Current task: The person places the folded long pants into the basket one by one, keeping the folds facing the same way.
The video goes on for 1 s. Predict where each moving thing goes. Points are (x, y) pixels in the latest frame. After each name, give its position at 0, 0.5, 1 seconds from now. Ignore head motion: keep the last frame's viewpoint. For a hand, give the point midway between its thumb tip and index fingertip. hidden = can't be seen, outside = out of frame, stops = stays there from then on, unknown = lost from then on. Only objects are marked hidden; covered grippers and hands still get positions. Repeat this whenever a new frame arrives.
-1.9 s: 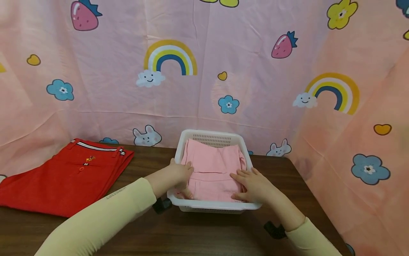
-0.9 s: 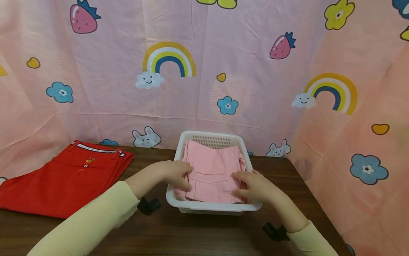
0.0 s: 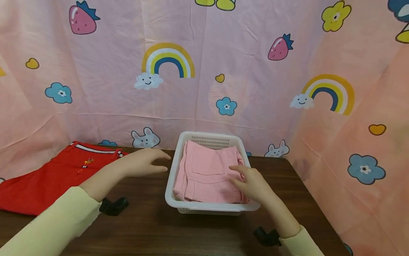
left hand: (162, 164) (137, 158) (115, 155)
right hand: (222, 174) (215, 166) (202, 165)

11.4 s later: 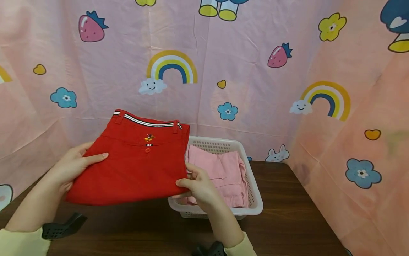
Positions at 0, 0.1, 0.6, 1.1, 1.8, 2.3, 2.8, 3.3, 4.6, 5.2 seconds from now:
red folded pants: (137, 160) (141, 160) (161, 159) (180, 158) (199, 158) (206, 161) (209, 161) (210, 163) (215, 174) (226, 162)
left hand: (103, 149) (106, 149) (127, 147) (145, 146) (164, 146) (170, 149) (173, 148) (174, 149) (169, 150) (159, 142)
right hand: (168, 172) (171, 171) (191, 168) (212, 168) (232, 170) (238, 171) (241, 170) (246, 164) (242, 169) (253, 162)

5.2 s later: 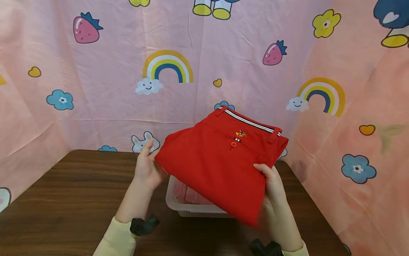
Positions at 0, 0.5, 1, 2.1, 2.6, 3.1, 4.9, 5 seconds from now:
red folded pants: (222, 161) (220, 155) (212, 159) (206, 170) (205, 161) (211, 151) (214, 168) (215, 170)
left hand: (155, 142) (178, 149) (179, 158) (172, 161) (143, 149) (153, 139) (178, 156) (180, 158)
right hand: (249, 160) (237, 159) (242, 157) unknown

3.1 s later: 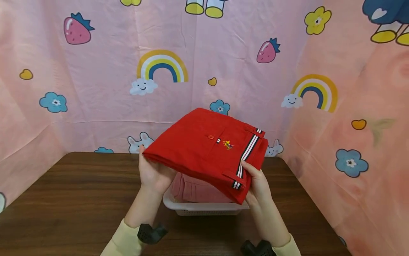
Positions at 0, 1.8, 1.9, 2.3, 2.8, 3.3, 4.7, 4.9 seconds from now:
red folded pants: (207, 149) (210, 166) (211, 169) (213, 164) (218, 156) (216, 155) (212, 157) (211, 160)
left hand: (148, 139) (174, 156) (176, 157) (178, 149) (177, 141) (181, 149) (181, 152) (180, 153)
right hand: (238, 157) (250, 157) (242, 163) (238, 166) (243, 157) (242, 153) (233, 153) (231, 155)

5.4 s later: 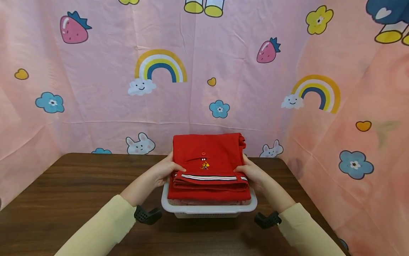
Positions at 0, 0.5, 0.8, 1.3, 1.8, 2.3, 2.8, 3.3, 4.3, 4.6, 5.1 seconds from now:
left hand: (179, 158) (178, 159) (176, 157) (178, 163) (187, 176) (193, 178) (195, 186) (195, 189) (196, 188) (197, 192) (196, 193)
right hand: (228, 161) (227, 160) (228, 160) (228, 164) (221, 178) (219, 184) (218, 188) (218, 190) (234, 151) (233, 148) (231, 147)

